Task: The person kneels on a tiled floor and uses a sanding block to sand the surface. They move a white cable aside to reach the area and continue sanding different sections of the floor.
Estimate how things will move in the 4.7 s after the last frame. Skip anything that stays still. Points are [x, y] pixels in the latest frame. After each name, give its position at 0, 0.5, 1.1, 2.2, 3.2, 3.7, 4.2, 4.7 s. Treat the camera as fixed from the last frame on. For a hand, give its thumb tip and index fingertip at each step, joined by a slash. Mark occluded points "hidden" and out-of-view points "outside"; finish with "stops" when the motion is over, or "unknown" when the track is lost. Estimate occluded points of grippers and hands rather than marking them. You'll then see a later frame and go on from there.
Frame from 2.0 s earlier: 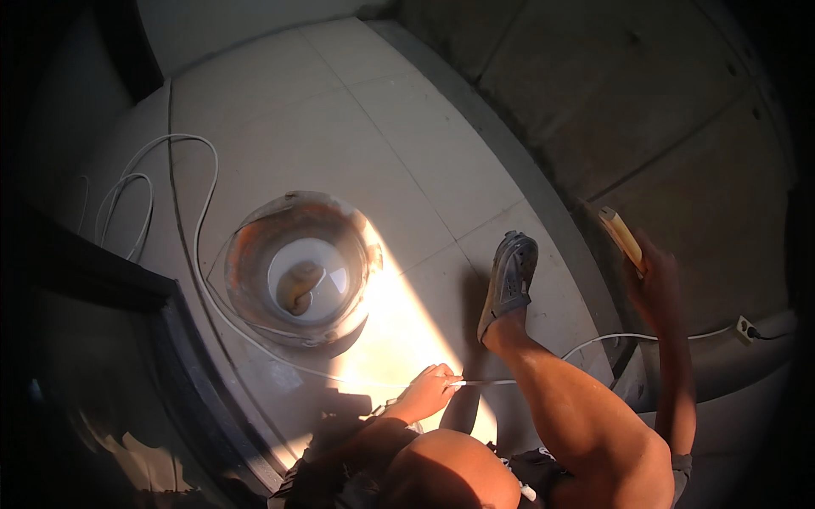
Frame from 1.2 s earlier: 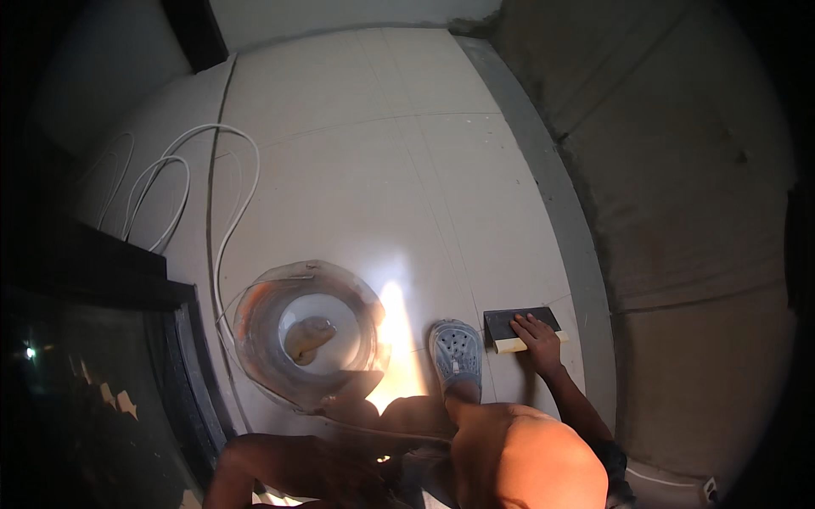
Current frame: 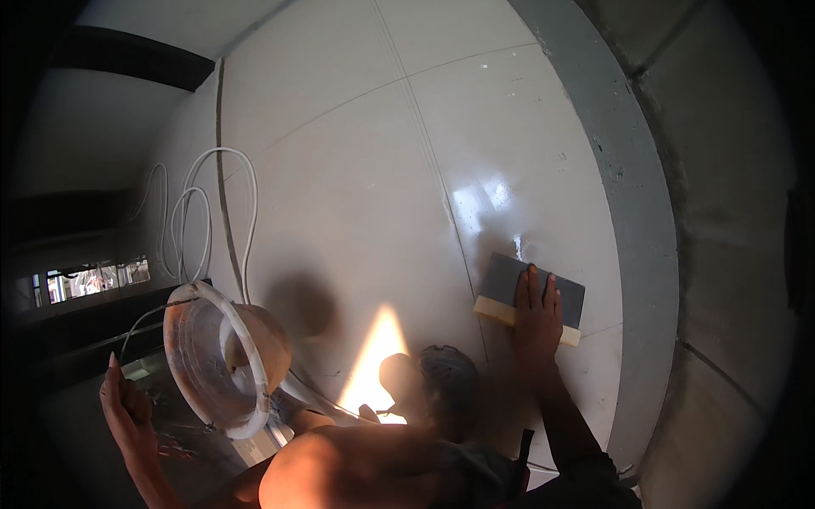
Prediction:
wide metal scraper with wooden handle: [531, 298] [515, 344] [506, 345] [512, 310] [496, 265] [498, 265] [504, 261] [513, 255]
stained plastic bucket: [224, 358] [261, 196] stops
left hand: [108, 361]/[116, 391] [126, 197]/[125, 227] [152, 173]/[146, 197] [469, 301]/[507, 282] [468, 244]/[497, 242] [467, 244]/[497, 239] [472, 237]/[502, 235] [481, 235]/[511, 233]
right hand: [525, 306]/[528, 274] [506, 351]/[516, 318] [505, 347]/[518, 315] [498, 320]/[520, 291] [515, 303]/[525, 273] [519, 299]/[528, 269] [527, 293]/[535, 265] [534, 289]/[543, 260]

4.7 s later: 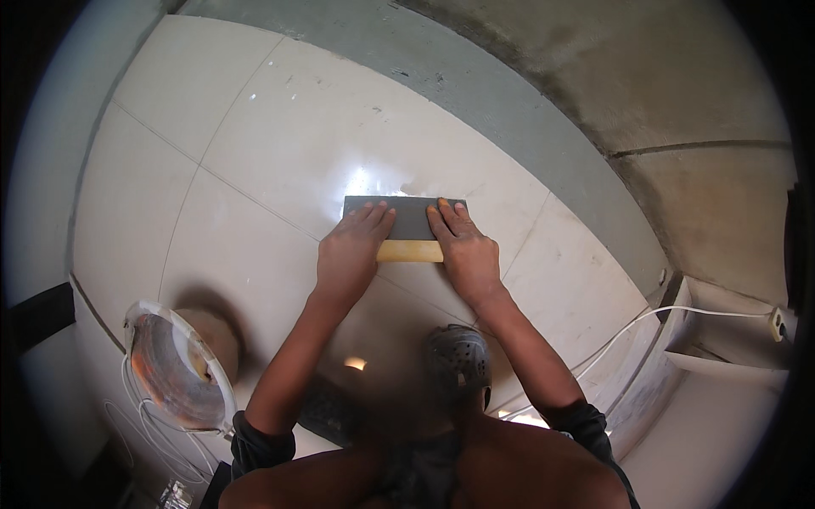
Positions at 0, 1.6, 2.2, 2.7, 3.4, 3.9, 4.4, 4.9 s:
wide metal scraper with wooden handle: [406, 229] [422, 225] [426, 220] [429, 215] [430, 210] [516, 220] [525, 238] [528, 233]
left hand: [366, 239]/[387, 214] [383, 219]/[405, 198] [383, 221]/[407, 198] [388, 226]/[410, 204] [387, 219]/[411, 195] [511, 169]/[522, 150] [413, 248]/[405, 212] [406, 253]/[395, 220]
right hand: [449, 239]/[435, 210] [462, 230]/[451, 201] [465, 226]/[455, 197] [470, 225]/[459, 196] [469, 217]/[456, 189] [510, 231]/[532, 156] [525, 226]/[560, 179] [521, 214]/[554, 165]

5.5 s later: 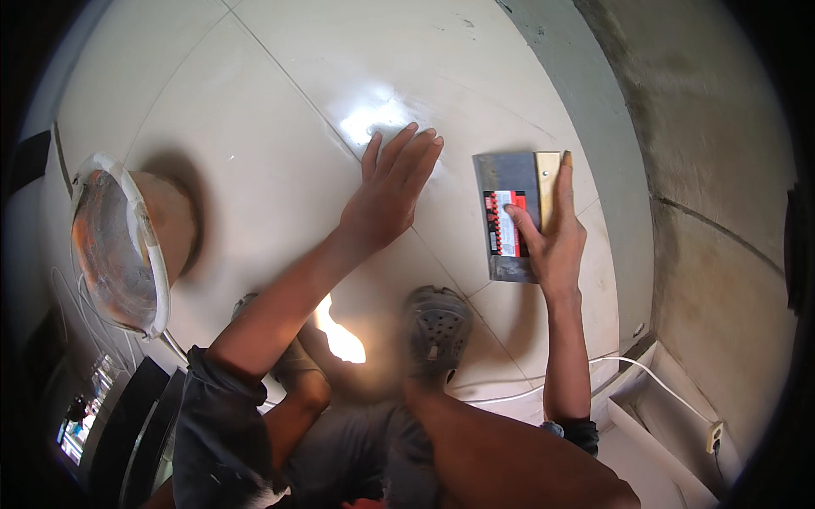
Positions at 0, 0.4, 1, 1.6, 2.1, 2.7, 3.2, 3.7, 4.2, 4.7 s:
wide metal scraper with wooden handle: [521, 216] [507, 218] [490, 205] [507, 142] [451, 117] [423, 126] [462, 236] [473, 210] [493, 192] [491, 199]
left hand: [411, 180]/[437, 139] [399, 174]/[425, 121] [406, 166]/[383, 112] [355, 151]/[341, 108] [350, 162]/[329, 106] [353, 170]/[299, 106] [449, 260]/[453, 215] [462, 238]/[453, 200] [464, 184]/[444, 150] [456, 195]/[433, 159]
right hand: [516, 208]/[569, 160] [495, 213]/[543, 155] [477, 204]/[515, 137] [491, 129]/[536, 73] [443, 114]/[467, 36] [435, 129]/[449, 49] [455, 256]/[450, 234] [472, 238]/[461, 220] [461, 217]/[460, 179] [456, 219]/[442, 183]

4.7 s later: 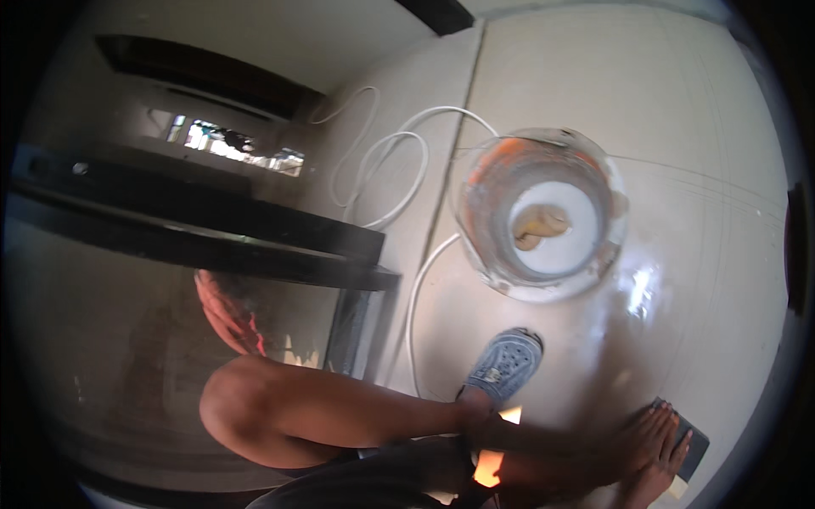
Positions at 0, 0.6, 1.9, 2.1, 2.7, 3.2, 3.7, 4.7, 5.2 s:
wide metal scraper with wooden handle: [671, 445] [672, 438] [671, 443] [673, 438] [674, 439] [676, 434] [677, 410] [709, 369] hidden
left hand: [662, 425]/[678, 393] [644, 441]/[665, 409] [650, 438]/[668, 406] [651, 436]/[669, 404] [651, 436]/[670, 403] [650, 434]/[668, 400] [655, 395]/[682, 373] [689, 320]/[723, 321] unknown
right hand: [649, 437]/[669, 412] [651, 450]/[663, 422] [656, 450]/[668, 419] [658, 447]/[671, 414] [661, 446]/[670, 416] [659, 444]/[670, 412] [655, 407]/[675, 380] [696, 423]/[728, 382] unknown

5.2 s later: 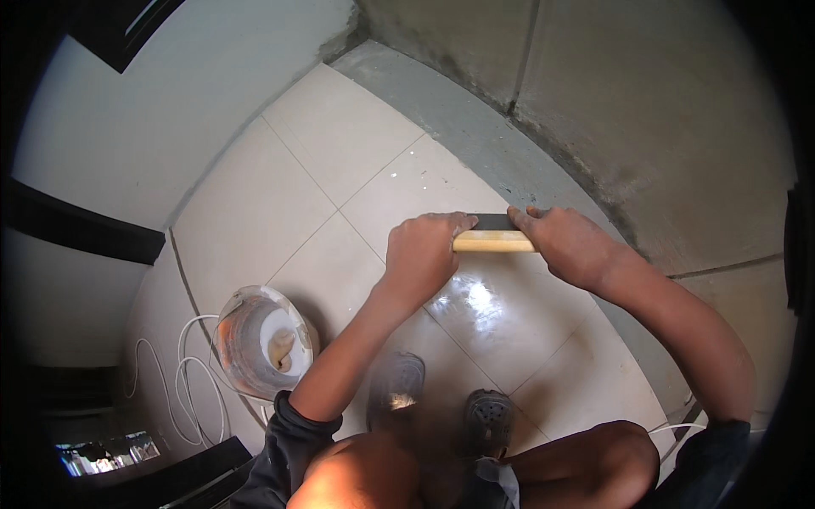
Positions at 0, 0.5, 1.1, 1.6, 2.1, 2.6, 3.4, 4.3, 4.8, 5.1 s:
wide metal scraper with wooden handle: [494, 233] [446, 314] [430, 286] [412, 278] [420, 252] [420, 264] [417, 257] [428, 251] [468, 280] [471, 277]
left hand: [442, 243]/[469, 223] [408, 306]/[443, 290] [388, 281]/[427, 269] [374, 263]/[414, 250] [380, 249]/[418, 235] [384, 252]/[421, 237] [378, 248]/[414, 234] [396, 252]/[428, 233] [429, 276]/[456, 255] [432, 273]/[459, 253]
right hand: [549, 247]/[516, 221] [470, 341]/[469, 308] [443, 313]/[450, 288] [428, 292]/[436, 268] [434, 271]/[441, 250] [439, 276]/[445, 255] [433, 273]/[439, 252] [447, 273]/[450, 247] [466, 289]/[471, 260] [466, 285]/[472, 256]

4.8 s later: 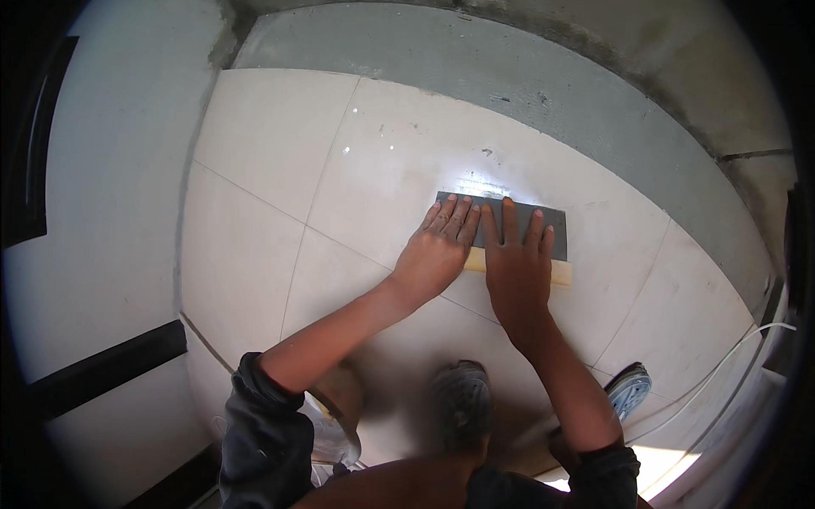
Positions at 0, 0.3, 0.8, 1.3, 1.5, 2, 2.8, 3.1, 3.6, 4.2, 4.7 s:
wide metal scraper with wooden handle: [500, 237] [503, 233] [508, 246] [508, 230] [508, 234] [504, 229] [528, 199] [528, 205] [546, 193] [658, 207] [595, 188]
left hand: [448, 250]/[472, 210] [451, 245]/[474, 206] [462, 245]/[478, 213] [459, 244]/[480, 205] [458, 246]/[480, 209] [457, 238]/[478, 202] [479, 209]/[502, 173] [479, 212]/[506, 179] [500, 182]/[521, 160] [403, 155]/[402, 92] [348, 242]/[341, 201]
right hand: [502, 250]/[494, 210] [500, 246]/[493, 205] [506, 252]/[499, 213] [508, 244]/[499, 206] [508, 248]/[498, 208] [506, 244]/[496, 203] [528, 221]/[521, 177] [527, 224]/[524, 182] [540, 204]/[540, 165] [653, 241]/[684, 194] [602, 186]/[646, 161]

